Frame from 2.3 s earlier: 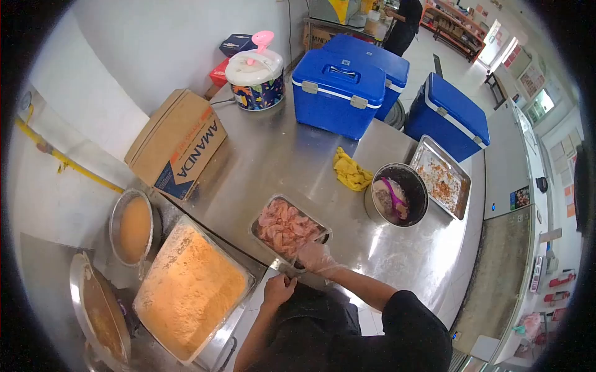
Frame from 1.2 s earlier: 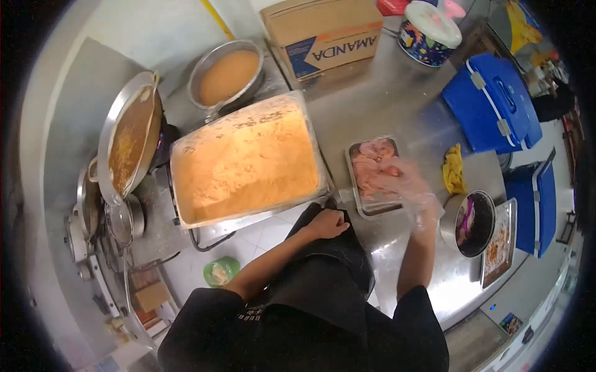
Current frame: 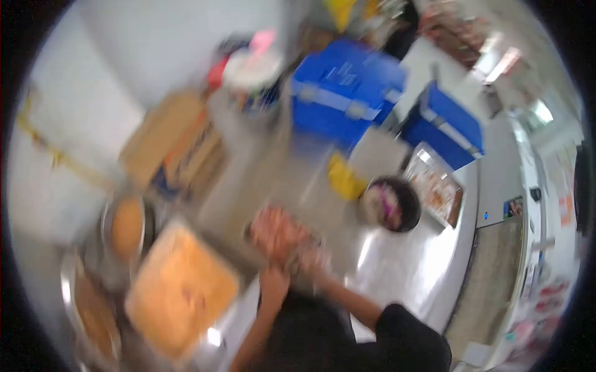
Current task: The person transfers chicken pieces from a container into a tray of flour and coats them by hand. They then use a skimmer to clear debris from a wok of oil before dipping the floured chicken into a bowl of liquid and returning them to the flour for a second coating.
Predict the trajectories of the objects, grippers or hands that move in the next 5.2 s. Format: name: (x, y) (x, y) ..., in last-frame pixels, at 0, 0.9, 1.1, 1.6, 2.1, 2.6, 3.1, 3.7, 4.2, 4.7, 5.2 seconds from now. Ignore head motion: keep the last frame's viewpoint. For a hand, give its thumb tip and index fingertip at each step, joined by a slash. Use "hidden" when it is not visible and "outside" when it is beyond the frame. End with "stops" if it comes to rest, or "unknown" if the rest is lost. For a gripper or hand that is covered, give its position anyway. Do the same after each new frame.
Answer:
handful of raw chicken pieces: hidden hidden hidden hidden hidden (309, 255) (275, 252) (204, 295) stops
left hand: (286, 267)/(278, 264) (281, 268)/(274, 266) (280, 267)/(273, 265) (281, 263)/(275, 260) (278, 265)/(271, 266) (275, 264)/(269, 263) (279, 268)/(273, 263) (273, 267)/(270, 263) (280, 268)/(275, 265) stops
right hand: (302, 254)/(302, 251) (289, 261)/(282, 237) (283, 258)/(277, 236) (290, 261)/(286, 249) (290, 253)/(292, 248) (297, 254)/(301, 250) (247, 251)/(247, 250) (274, 258)/(271, 255) (295, 256)/(294, 238) (296, 247)/(296, 235) (290, 251)/(296, 249)

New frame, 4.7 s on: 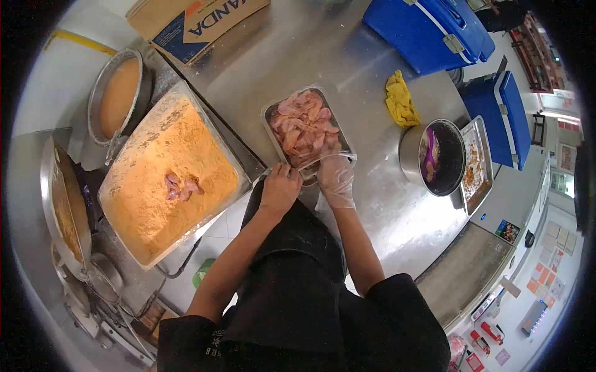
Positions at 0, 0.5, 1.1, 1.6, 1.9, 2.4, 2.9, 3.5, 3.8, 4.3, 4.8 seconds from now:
clear plastic container lid: (308, 126) (305, 128) (304, 129) (300, 131) (304, 133) (307, 144) (317, 152) (307, 130) stops
handful of raw chicken pieces: hidden hidden (323, 170) (321, 170) (213, 189) (210, 125) (189, 133) stops
left hand: (298, 173)/(292, 171) (294, 177)/(292, 171) (293, 178)/(290, 171) (291, 178)/(292, 172) (290, 179)/(293, 174) (296, 181)/(295, 174) (296, 180)/(292, 162) (297, 164)/(289, 154) (303, 171)/(295, 154) (295, 174)/(291, 161) (292, 178)/(292, 163)
right hand: (326, 157)/(331, 141) (318, 159)/(325, 159) (324, 165)/(331, 165) (304, 182)/(309, 177) (188, 217)/(196, 213) (169, 176)/(177, 171) (159, 175)/(161, 160) (330, 183)/(336, 175) (325, 185)/(327, 178) (317, 172)/(320, 163) (307, 168)/(306, 162)

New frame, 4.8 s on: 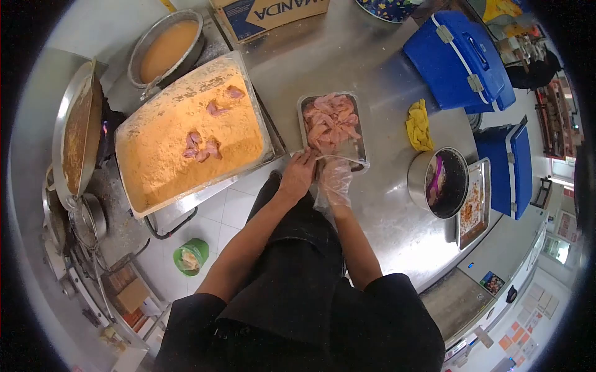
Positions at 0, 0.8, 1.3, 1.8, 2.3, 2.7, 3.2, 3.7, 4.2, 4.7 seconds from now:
handful of raw chicken pieces: hidden hidden hidden (337, 162) (342, 156) (311, 123) (220, 99) (220, 99) hidden hidden
left hand: (310, 165)/(313, 151) (308, 164)/(312, 149) (309, 164)/(310, 149) (310, 163)/(310, 155) (306, 166)/(307, 162) (258, 217)/(256, 203) (182, 255)/(186, 251) (185, 260)/(190, 259) (171, 248)/(174, 248) (213, 259)/(212, 260)
right hand: (325, 161)/(325, 156) (325, 158)/(330, 154) (348, 162)/(353, 168) (336, 160)/(336, 154) (326, 159)/(335, 147) (255, 145)/(273, 147) (157, 170)/(155, 166) (183, 166)/(176, 159) (177, 131)/(189, 96) (174, 161)/(172, 135)

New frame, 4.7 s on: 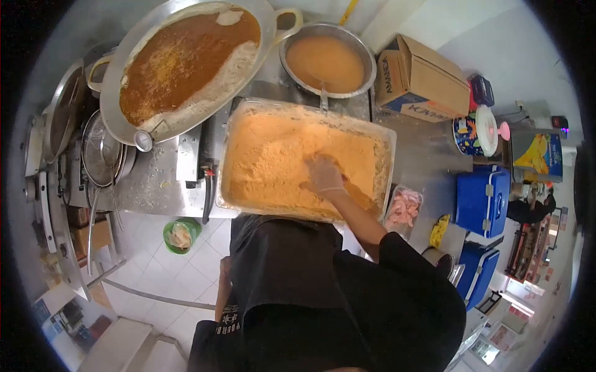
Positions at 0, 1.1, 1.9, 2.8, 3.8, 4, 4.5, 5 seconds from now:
left hand: (235, 259)/(233, 259) (74, 240)/(79, 233) (76, 186)/(84, 185) (77, 184)/(83, 187) (81, 185)/(86, 188) (82, 185)/(86, 188) (77, 188)/(81, 190) (96, 217)/(110, 220)
right hand: (305, 182)/(312, 156) (328, 177)/(328, 163) (273, 178)/(279, 182) (283, 179)/(292, 183) (312, 174)/(321, 181) (309, 174)/(320, 180) (304, 173)/(314, 179) (273, 173)/(283, 180)

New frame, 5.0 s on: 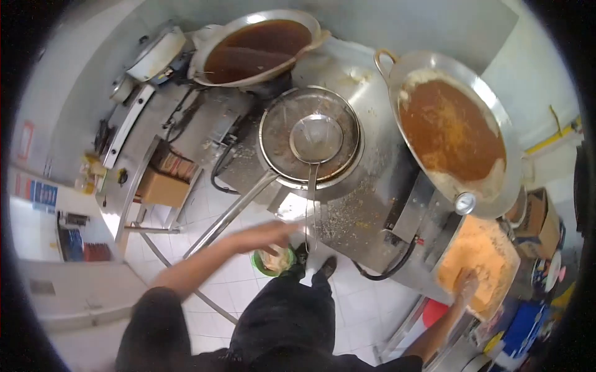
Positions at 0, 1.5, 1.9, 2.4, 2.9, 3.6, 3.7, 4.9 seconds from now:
small fine-mesh skimmer: (316, 139) (208, 42) (238, 44) (265, 40) (287, 37) (291, 35) (293, 33) (303, 111)
left hand: (296, 221)/(291, 229) (180, 66)/(175, 72) (205, 66)/(201, 69) (224, 66)/(222, 71) (228, 58)/(232, 64) (237, 58)/(240, 63) (237, 55)/(240, 61) (235, 184)/(230, 198)
right hand: (468, 267)/(467, 273) (462, 254)/(462, 261) (463, 257)/(460, 262) (463, 254)/(462, 259) (466, 255)/(464, 261) (468, 259)/(467, 263) (468, 259)/(467, 263) (462, 256)/(463, 259)

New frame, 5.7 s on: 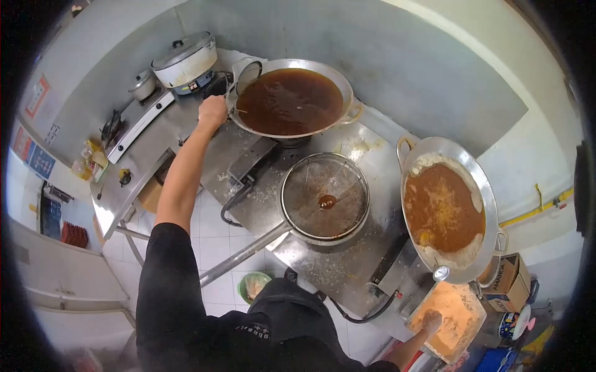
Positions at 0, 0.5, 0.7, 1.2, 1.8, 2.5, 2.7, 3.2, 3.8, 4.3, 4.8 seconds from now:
small fine-mesh skimmer: (248, 77) (283, 95) (295, 99) (320, 104) (326, 99) (324, 144) (337, 203) (324, 195) (284, 79) (263, 71) (298, 83)
left hand: (220, 103)/(220, 102) (237, 112)/(231, 112) (249, 109)/(244, 120) (262, 108)/(254, 119) (268, 106)/(265, 116) (245, 188)/(238, 208) (279, 239)/(268, 241) (271, 239)/(262, 244) (212, 138)/(213, 161) (240, 97)/(237, 99) (265, 109)/(259, 113)

